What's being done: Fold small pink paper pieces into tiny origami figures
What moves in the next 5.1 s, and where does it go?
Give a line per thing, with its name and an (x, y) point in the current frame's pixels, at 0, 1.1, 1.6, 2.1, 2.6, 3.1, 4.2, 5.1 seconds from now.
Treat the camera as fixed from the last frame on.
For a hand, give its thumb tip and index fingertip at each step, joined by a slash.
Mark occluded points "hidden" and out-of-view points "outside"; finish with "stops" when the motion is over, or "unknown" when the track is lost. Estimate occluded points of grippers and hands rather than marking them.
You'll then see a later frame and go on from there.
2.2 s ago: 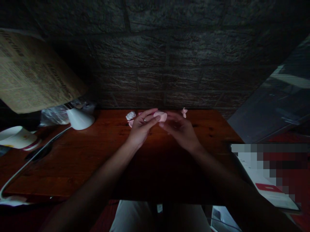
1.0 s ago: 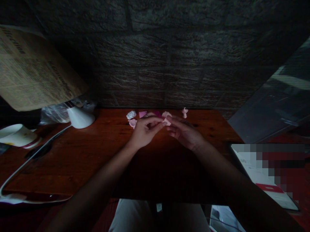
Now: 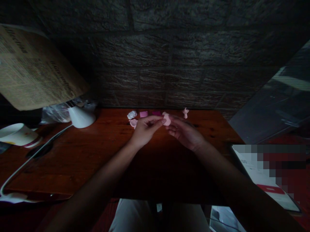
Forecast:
left hand: (168, 121)/(167, 121) (168, 121)/(167, 121) (167, 120)/(166, 122) (166, 122)/(166, 120) (168, 126)/(169, 125) (168, 128)/(167, 127) (169, 128)/(169, 127) (167, 126)/(168, 125)

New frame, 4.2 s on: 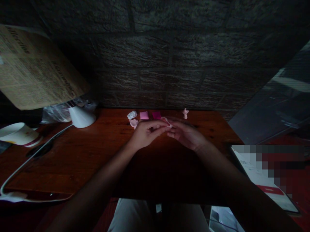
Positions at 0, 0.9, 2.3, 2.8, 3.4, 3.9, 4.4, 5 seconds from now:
left hand: (169, 129)/(169, 128) (167, 126)/(168, 126) (166, 124)/(167, 117) (166, 128)/(167, 122) (167, 128)/(166, 122) (168, 128)/(166, 126) (167, 126)/(167, 124) (165, 126)/(166, 125)
right hand: (168, 122)/(164, 119) (168, 122)/(165, 119) (168, 120)/(167, 113) (166, 122)/(165, 115) (168, 121)/(165, 117) stops

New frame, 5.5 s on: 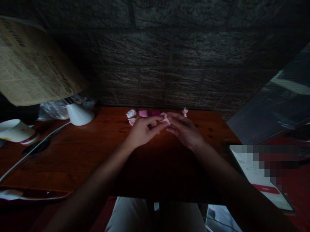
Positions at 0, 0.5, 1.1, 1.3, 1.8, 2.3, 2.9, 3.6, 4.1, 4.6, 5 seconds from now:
left hand: (166, 124)/(166, 123) (167, 121)/(170, 121) (167, 120)/(166, 126) (166, 121)/(167, 122) (166, 122)/(164, 112) (170, 124)/(169, 114) (170, 127)/(165, 118) (164, 116)/(166, 113) (164, 117)/(166, 116) (165, 119)/(167, 117) (167, 120)/(168, 118)
right hand: (168, 118)/(166, 114) (166, 119)/(167, 115) (166, 119)/(166, 115) (166, 119)/(167, 114) (168, 117)/(166, 113) (168, 116)/(166, 115) (166, 122)/(164, 122) (167, 121)/(162, 120) (164, 128)/(162, 125) (164, 129)/(160, 126) (163, 128)/(160, 127)

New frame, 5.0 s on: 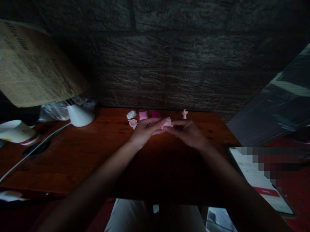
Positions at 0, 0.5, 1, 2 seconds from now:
right hand: (163, 129)/(160, 128) (165, 124)/(163, 126) (168, 120)/(165, 122) (167, 120)/(166, 123)

